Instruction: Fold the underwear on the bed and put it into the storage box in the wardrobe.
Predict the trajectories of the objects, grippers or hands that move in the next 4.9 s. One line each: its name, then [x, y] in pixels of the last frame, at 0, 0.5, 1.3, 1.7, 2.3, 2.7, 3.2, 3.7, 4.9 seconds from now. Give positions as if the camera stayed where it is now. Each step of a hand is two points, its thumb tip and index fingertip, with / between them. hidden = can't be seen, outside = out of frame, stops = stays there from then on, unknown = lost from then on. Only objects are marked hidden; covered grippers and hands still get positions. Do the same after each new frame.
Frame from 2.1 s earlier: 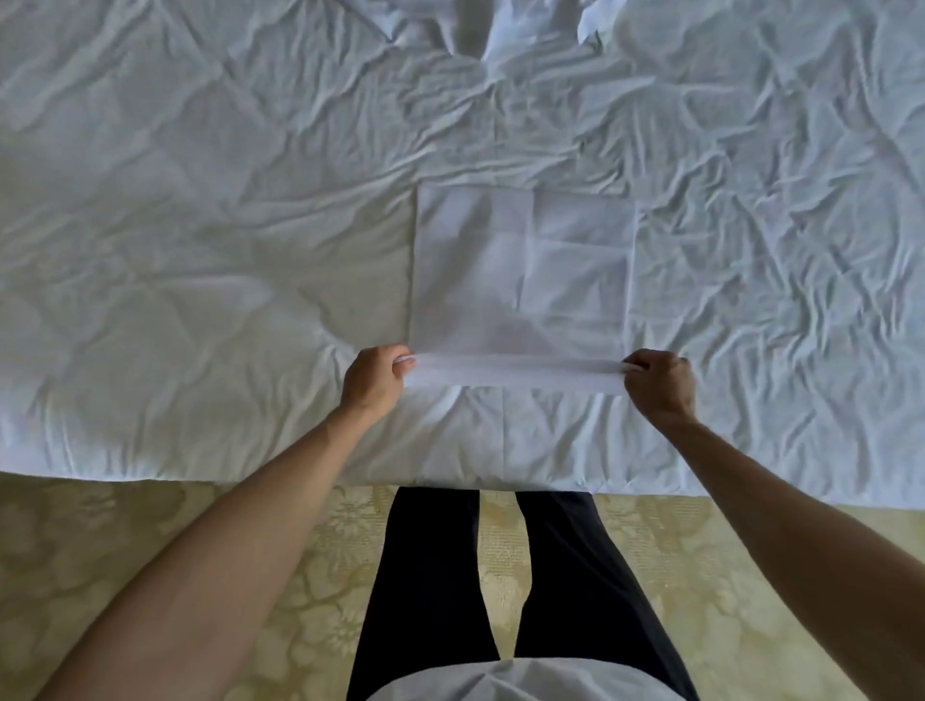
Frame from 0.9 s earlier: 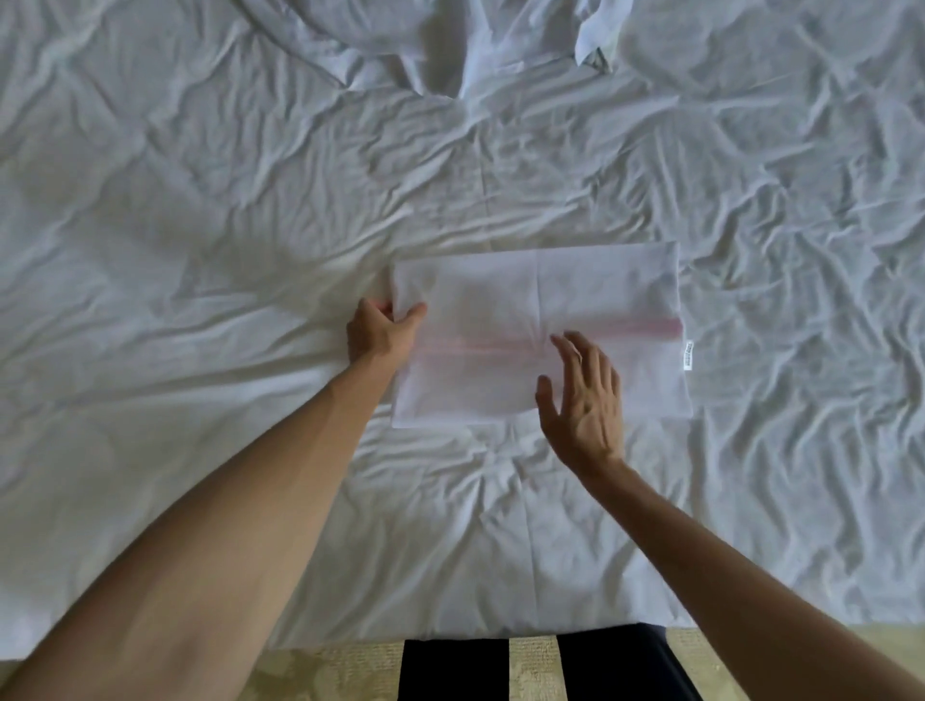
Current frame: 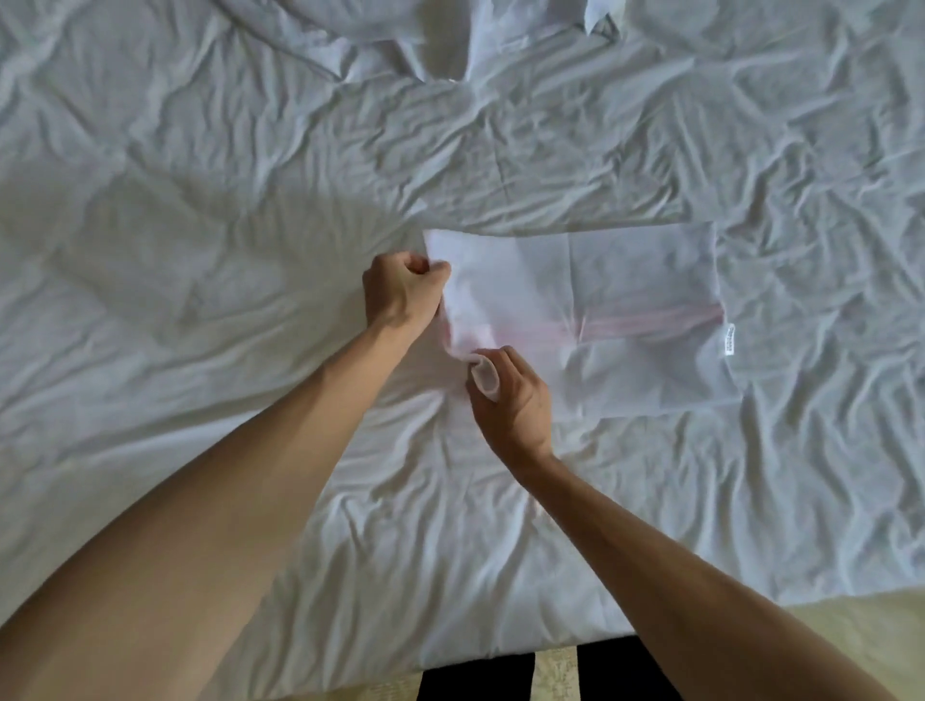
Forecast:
white mesh garment with pink stripe: [581, 322] [675, 331] [678, 319] [669, 389] [659, 399] [722, 425] outside hidden hidden
left hand: [445, 269]/[440, 291] [705, 260]/[689, 279] [600, 262]/[595, 253] [587, 433]/[603, 424] [620, 369]/[565, 380] [656, 418]/[619, 402] outside/[526, 667] unknown
right hand: [477, 369]/[475, 364] [711, 378]/[737, 407] [703, 248]/[701, 241] [714, 420]/[709, 408] [665, 365]/[694, 368] [726, 381]/[752, 402] [720, 629]/[759, 611] unknown

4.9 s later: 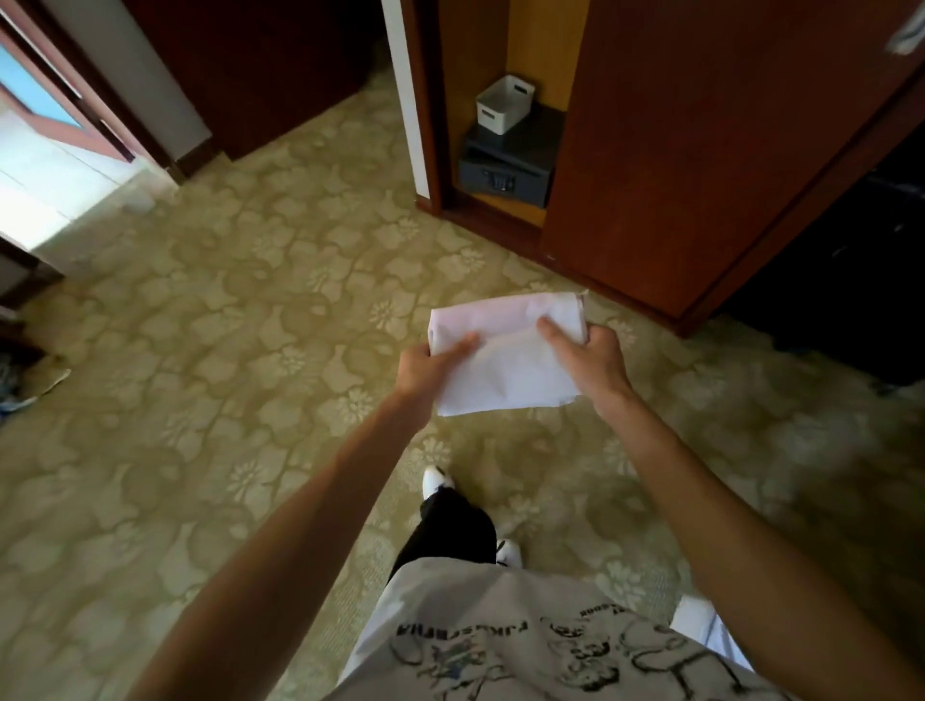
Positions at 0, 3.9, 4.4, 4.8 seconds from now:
white mesh garment with pink stripe: [507, 353] [504, 84] stops
left hand: [481, 338]/[466, 352] [499, 64]/[497, 68] [494, 47]/[494, 50] outside
right hand: [541, 321]/[550, 344] [519, 72]/[522, 81] [519, 51]/[521, 62] outside

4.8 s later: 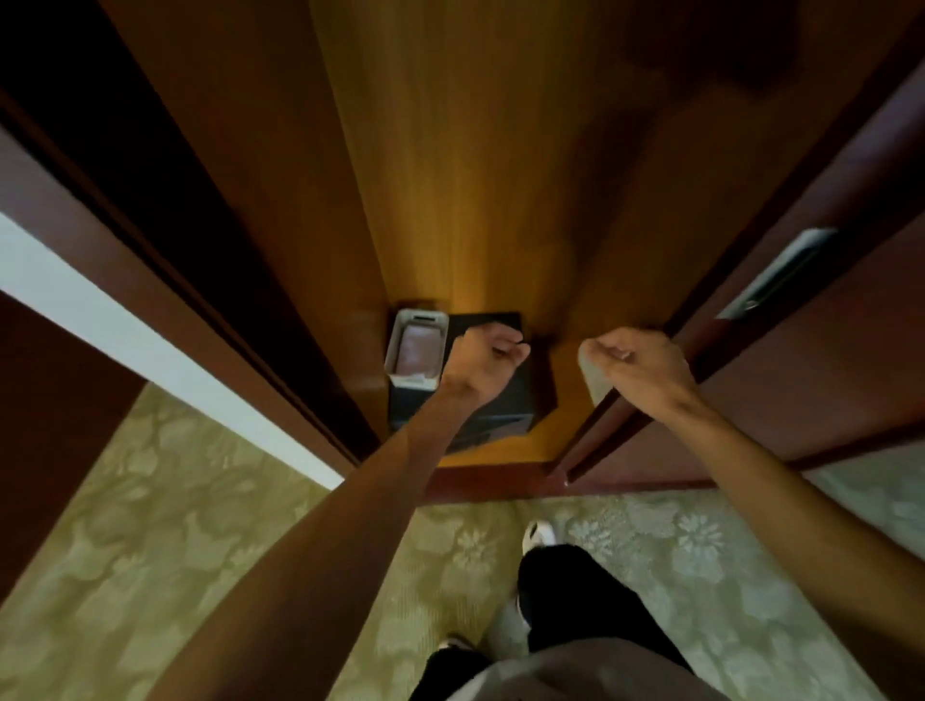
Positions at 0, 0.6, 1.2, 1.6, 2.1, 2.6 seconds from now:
red-brown sliding wardrobe door: [773, 275] [902, 104] [874, 75] [791, 115] [673, 148] [583, 151]
left hand: [525, 353]/[519, 347] [768, 240]/[712, 225] [718, 257]/[664, 268] [616, 260]/[577, 272] [464, 253]/[427, 293] [321, 254]/[308, 295]
right hand: [587, 344]/[589, 352] [735, 297]/[755, 291] [707, 269]/[724, 292] [608, 284]/[629, 299] [458, 304]/[482, 303] [348, 316]/[373, 308]

